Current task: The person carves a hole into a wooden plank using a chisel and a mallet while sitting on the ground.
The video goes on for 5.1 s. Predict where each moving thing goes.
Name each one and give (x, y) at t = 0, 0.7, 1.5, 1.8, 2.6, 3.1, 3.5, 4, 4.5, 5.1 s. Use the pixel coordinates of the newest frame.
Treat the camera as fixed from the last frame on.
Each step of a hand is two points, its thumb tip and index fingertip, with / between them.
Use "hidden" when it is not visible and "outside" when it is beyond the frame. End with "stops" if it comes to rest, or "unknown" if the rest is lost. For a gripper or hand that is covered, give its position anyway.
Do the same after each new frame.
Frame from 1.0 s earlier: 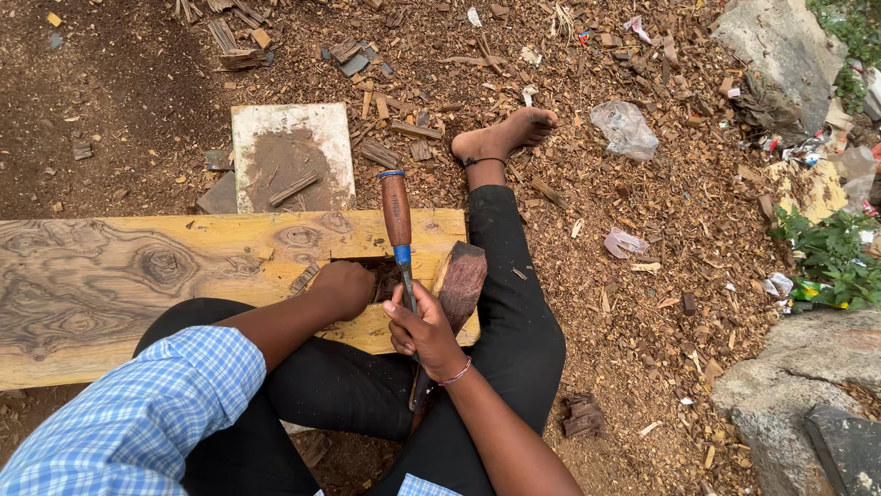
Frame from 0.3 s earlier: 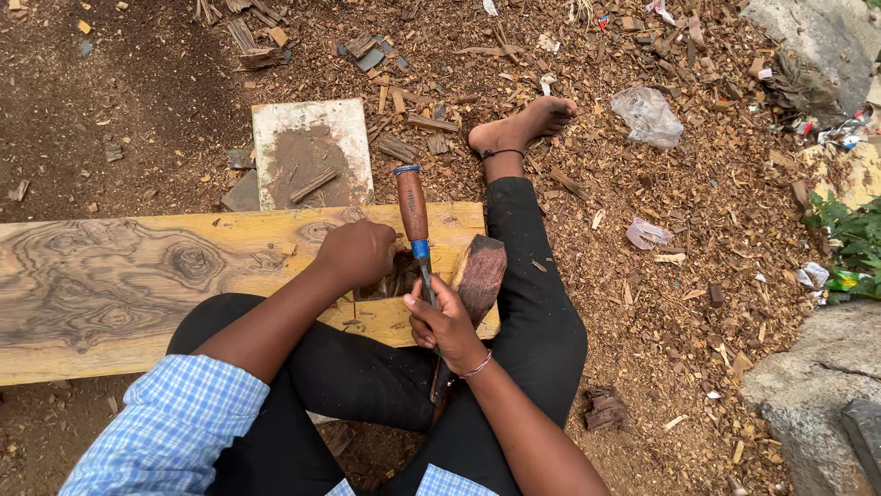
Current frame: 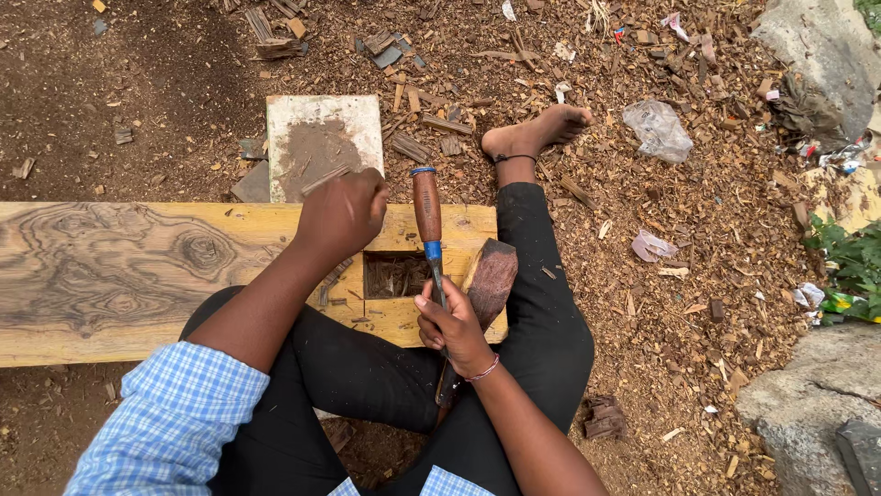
left hand: (375, 197)/(367, 175) (401, 295)/(419, 287) (402, 293)/(408, 295) (404, 292)/(399, 292) (410, 292)/(404, 291) (405, 293)/(403, 290) (403, 294)/(408, 293) (406, 292)/(402, 291) (408, 295)/(408, 291) (406, 294)/(400, 296)

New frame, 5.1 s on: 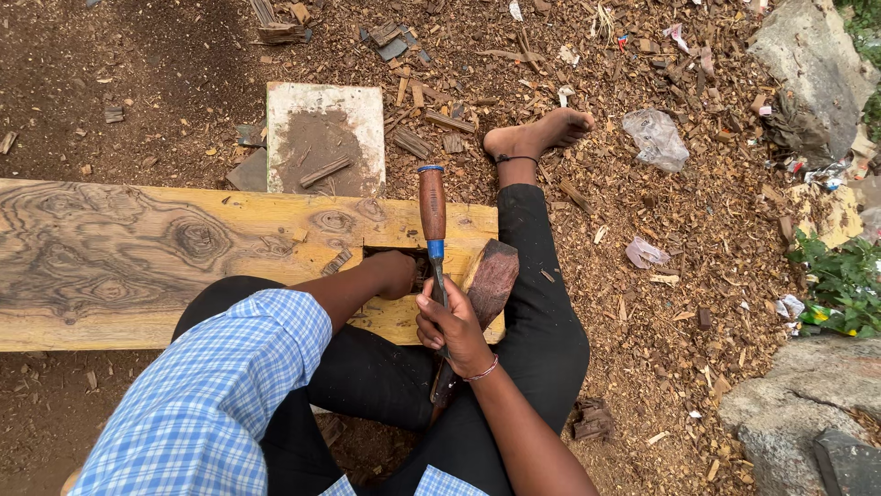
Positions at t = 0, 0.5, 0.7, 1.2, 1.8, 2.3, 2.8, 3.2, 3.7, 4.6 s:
wooden-handled chisel with blue collar: (438, 266) (436, 266) (436, 266) (436, 266) (436, 264) (437, 266) (440, 267) (437, 266) (441, 268) (483, 283)
left hand: (402, 287)/(396, 289) (394, 289)/(392, 285) (397, 283)/(394, 280) (405, 289)/(417, 290) (419, 291)/(414, 290) (429, 294)/(422, 294) (426, 301)/(421, 300) (425, 300)/(422, 300) (430, 302)/(424, 301) (443, 272)/(438, 271)
right hand: (421, 297)/(426, 299) (420, 298)/(426, 299) (420, 297)/(426, 300) (420, 297)/(425, 298) (420, 297)/(426, 298) (421, 298)/(425, 297) (423, 300)/(428, 300) (422, 299)/(427, 299) (426, 302)/(431, 302) (488, 293)/(476, 306)

